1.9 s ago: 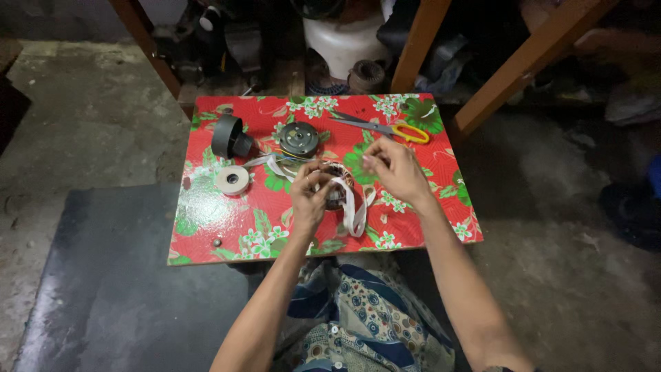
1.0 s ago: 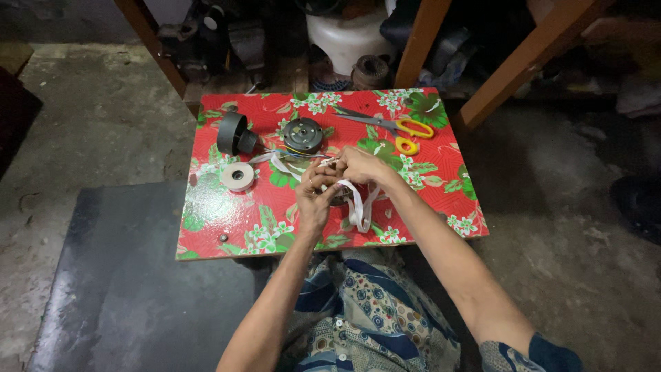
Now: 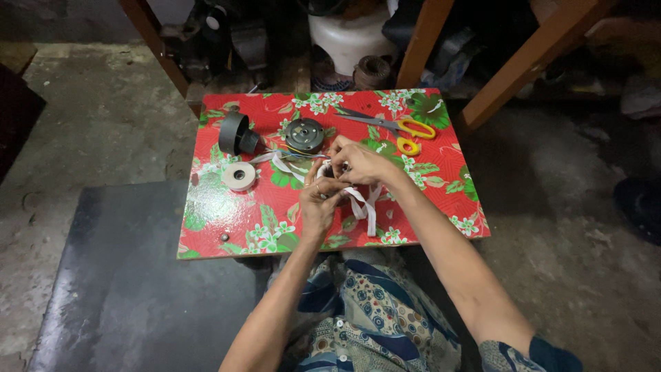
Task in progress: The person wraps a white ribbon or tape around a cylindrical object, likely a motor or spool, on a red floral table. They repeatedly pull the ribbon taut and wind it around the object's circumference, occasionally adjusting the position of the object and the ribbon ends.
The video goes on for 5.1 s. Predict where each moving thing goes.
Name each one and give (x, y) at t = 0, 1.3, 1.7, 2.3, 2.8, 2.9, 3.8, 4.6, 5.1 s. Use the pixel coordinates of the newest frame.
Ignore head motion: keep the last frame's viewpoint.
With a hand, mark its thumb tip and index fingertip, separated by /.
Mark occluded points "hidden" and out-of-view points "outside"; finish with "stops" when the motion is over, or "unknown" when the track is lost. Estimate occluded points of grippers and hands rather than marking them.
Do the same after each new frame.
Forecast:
white ribbon strip: (362, 205) (368, 212) (363, 212) (362, 215) (357, 214) (359, 216) (358, 212) (348, 195) (343, 195)
left hand: (349, 193)/(346, 185) (351, 206)/(353, 202) (347, 209)/(354, 204) (351, 208)/(352, 199) (345, 211)/(349, 200) (347, 209)/(348, 201) (352, 211)/(355, 208) (350, 209)/(355, 210) (343, 207)/(343, 211)
right hand: (343, 180)/(342, 174) (332, 152)/(337, 149) (338, 106)/(342, 107) (364, 149)/(365, 140) (354, 187)/(348, 179) (351, 184)/(347, 178) (343, 167)/(347, 162) (344, 147)/(343, 143) (348, 150)/(350, 146)

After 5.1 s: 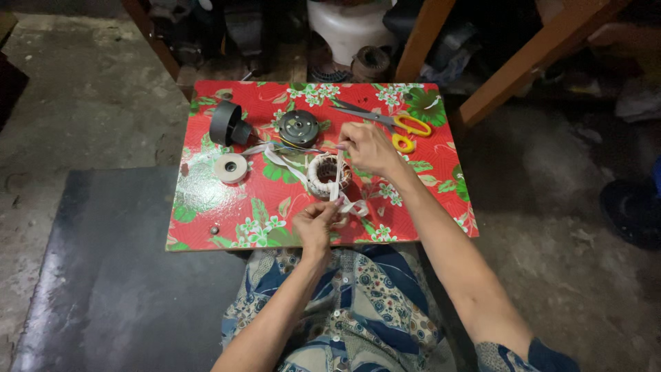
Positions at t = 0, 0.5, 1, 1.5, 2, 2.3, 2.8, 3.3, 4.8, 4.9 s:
white ribbon strip: (338, 190) (341, 196) (344, 200) (346, 201) (346, 201) (344, 202) (343, 196) (341, 177) (340, 99) (333, 104)
left hand: (336, 201)/(337, 206) (342, 210)/(342, 208) (347, 213)/(346, 208) (349, 214)/(343, 211) (353, 215)/(349, 207) (351, 215)/(348, 206) (356, 222)/(352, 217) (355, 212)/(355, 202) (326, 181)/(320, 172) (336, 168)/(328, 141)
right hand: (345, 144)/(346, 141) (353, 170)/(354, 164) (360, 220)/(358, 211) (358, 246)/(365, 232) (341, 176)/(337, 172) (337, 174)/(338, 167) (328, 145)/(333, 136) (335, 106)/(343, 104) (336, 40)/(348, 46) (332, 46)/(343, 52)

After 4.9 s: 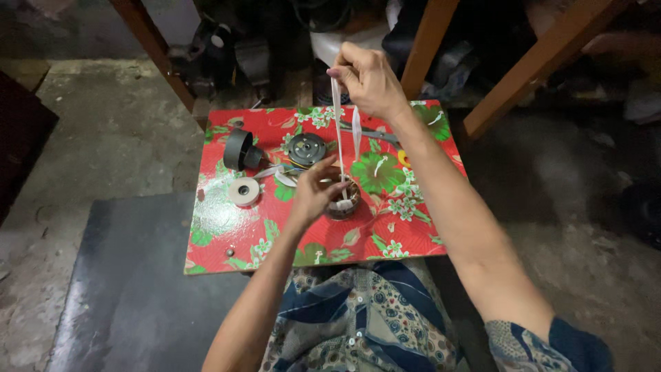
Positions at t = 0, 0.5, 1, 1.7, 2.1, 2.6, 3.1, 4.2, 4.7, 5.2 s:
white ribbon strip: (338, 124) (332, 140) (338, 168) (337, 169) (337, 168) (337, 171) (341, 172) (342, 174) (336, 168) (333, 165)
left hand: (344, 185)/(335, 159) (350, 179)/(352, 177) (341, 163)/(339, 166) (342, 159)/(333, 167) (341, 155)/(337, 163) (356, 220)/(339, 187) (343, 215)/(338, 201) (353, 221)/(344, 205) (353, 214)/(338, 200) (351, 214)/(338, 195)
right hand: (334, 71)/(345, 76) (341, 90)/(344, 82) (344, 180)/(352, 169) (342, 188)/(338, 174) (342, 192)/(343, 182) (340, 175)/(348, 180) (338, 177)/(342, 178) (339, 168)/(345, 176) (332, 167)/(336, 170) (332, 167)/(342, 168)

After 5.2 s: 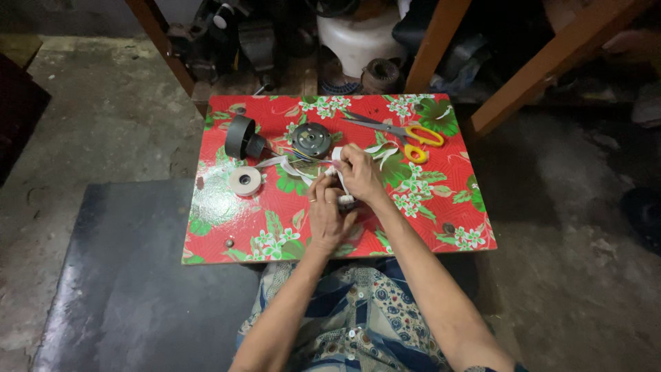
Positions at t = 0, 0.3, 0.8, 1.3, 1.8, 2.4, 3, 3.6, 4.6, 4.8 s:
white ribbon strip: (338, 158) (339, 156) (340, 156) (343, 155) (344, 166) (342, 156) (349, 137) (375, 181) (365, 217) (363, 213)
left hand: (354, 209)/(342, 189) (353, 209)/(343, 190) (354, 212)/(344, 192) (353, 210)/(345, 192) (349, 192)/(341, 188) (348, 168)/(346, 166) (340, 158)/(334, 158) stops
right hand: (336, 161)/(347, 161) (337, 159)/(347, 162) (340, 160)/(347, 160) (343, 158)/(350, 160) (338, 161)/(344, 164) (340, 157)/(341, 155) (362, 114)/(360, 114) (410, 193)/(412, 188) (385, 162)/(389, 162) (385, 171)/(387, 178)

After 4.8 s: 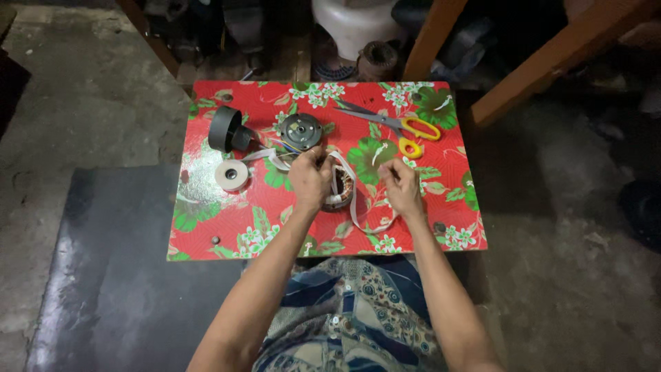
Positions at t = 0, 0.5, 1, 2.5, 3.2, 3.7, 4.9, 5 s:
white ribbon strip: (355, 211) (356, 184) (357, 183) (355, 178) stops
right hand: (379, 166)/(381, 173) (361, 202)/(366, 210) (355, 195)/(363, 205) (357, 206)/(360, 217) (345, 207)/(351, 211) (343, 209)/(351, 212) (349, 206)/(353, 205) (350, 207)/(354, 207)

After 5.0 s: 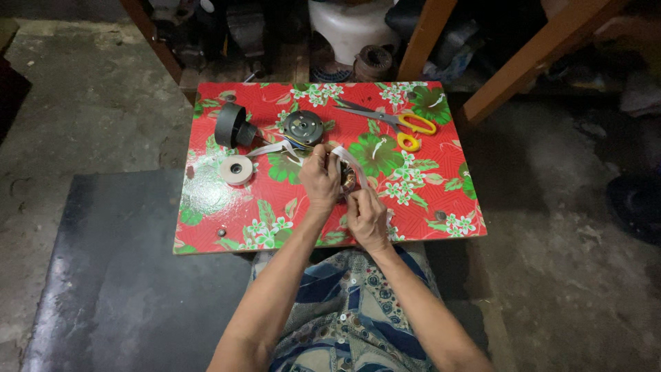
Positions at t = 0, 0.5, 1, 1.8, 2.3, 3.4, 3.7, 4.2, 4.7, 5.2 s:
white ribbon strip: (353, 166) (353, 165) (352, 167) (370, 206) (371, 206) (368, 206) (367, 205) (354, 186) (387, 132) (352, 185)
left hand: (336, 150)/(331, 152) (336, 152)/(332, 152) (339, 158)/(334, 160) (354, 220)/(361, 205) (353, 218)/(359, 205) (348, 227)/(358, 214) (349, 228)/(358, 214) (350, 230)/(360, 214) (347, 228)/(359, 213) (356, 232)/(363, 216)
right hand: (351, 197)/(354, 197) (351, 197)/(352, 195) (352, 192)/(365, 182) (341, 170)/(337, 163) (337, 181)/(334, 177) (338, 179)/(334, 175) (331, 178)/(331, 173) (345, 121)/(346, 124) (449, 62)/(456, 69) (361, 196)/(362, 197)

